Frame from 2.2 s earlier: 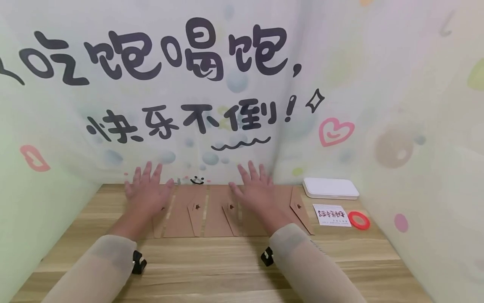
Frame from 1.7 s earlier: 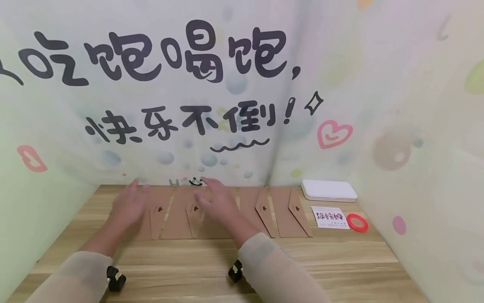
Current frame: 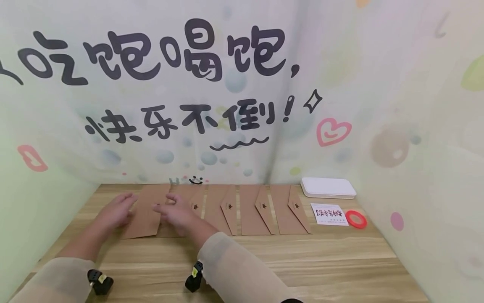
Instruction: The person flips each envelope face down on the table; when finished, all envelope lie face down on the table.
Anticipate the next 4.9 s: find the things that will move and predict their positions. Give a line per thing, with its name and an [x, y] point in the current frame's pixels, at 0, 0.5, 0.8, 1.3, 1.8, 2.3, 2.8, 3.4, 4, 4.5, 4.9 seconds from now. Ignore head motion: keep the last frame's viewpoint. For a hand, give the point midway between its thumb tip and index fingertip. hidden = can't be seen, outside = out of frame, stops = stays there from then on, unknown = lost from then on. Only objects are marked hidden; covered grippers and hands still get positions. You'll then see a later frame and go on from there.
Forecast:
brown paper envelope: [147, 210] [152, 204] [153, 204] [149, 197] [147, 207] [147, 211] stops
left hand: [133, 192] [156, 194] [158, 193] [145, 190] [129, 198] [131, 206] [159, 191] [175, 192] [178, 197] [180, 198] [188, 199]
right hand: [157, 199] [154, 204] [151, 202] [144, 206] [154, 206] [156, 206] [183, 198] [201, 196] [204, 197] [204, 197] [195, 201]

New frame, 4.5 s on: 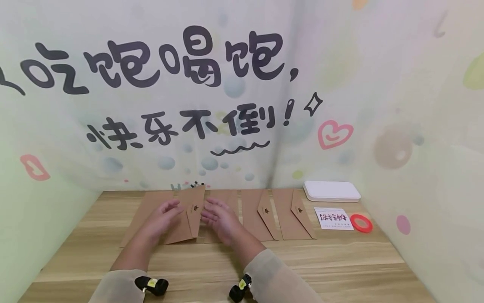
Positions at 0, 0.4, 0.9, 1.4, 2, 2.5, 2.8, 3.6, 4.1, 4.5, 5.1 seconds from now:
left hand: [181, 204] [189, 205] [193, 199] [181, 195] [172, 204] [173, 207] [172, 204] [207, 194] [214, 199] [216, 201] [212, 200]
right hand: [205, 202] [196, 207] [188, 209] [188, 215] [198, 210] [200, 208] [201, 206] [240, 195] [243, 202] stops

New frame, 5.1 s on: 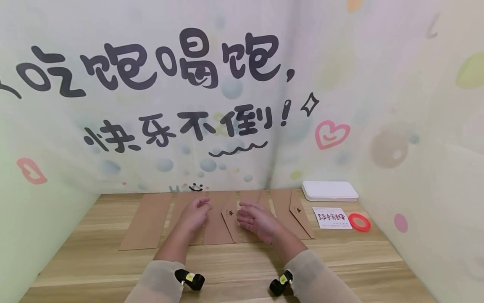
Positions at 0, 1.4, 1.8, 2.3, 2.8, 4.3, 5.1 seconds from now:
left hand: [210, 201] [231, 203] [229, 199] [225, 199] [214, 199] [233, 200] [247, 204]
right hand: [241, 206] [230, 207] [227, 208] [226, 211] [238, 210] [260, 196] [276, 203]

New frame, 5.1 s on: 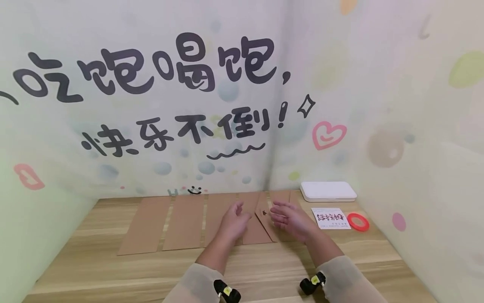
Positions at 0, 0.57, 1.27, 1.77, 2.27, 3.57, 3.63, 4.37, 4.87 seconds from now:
left hand: [246, 206] [249, 209] [263, 211] [267, 210] [264, 209] [243, 208] [243, 209] [249, 214] [266, 216]
right hand: [274, 205] [277, 204] [272, 204] [264, 206] [262, 207] [271, 208] [272, 208] [273, 207] [288, 197]

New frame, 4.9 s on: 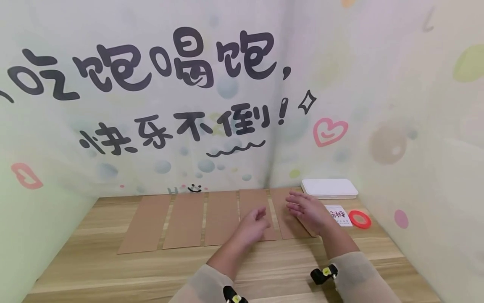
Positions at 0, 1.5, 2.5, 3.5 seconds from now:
left hand: [267, 214] [294, 208] [302, 206] unknown
right hand: [289, 195] [310, 197] [296, 197] unknown

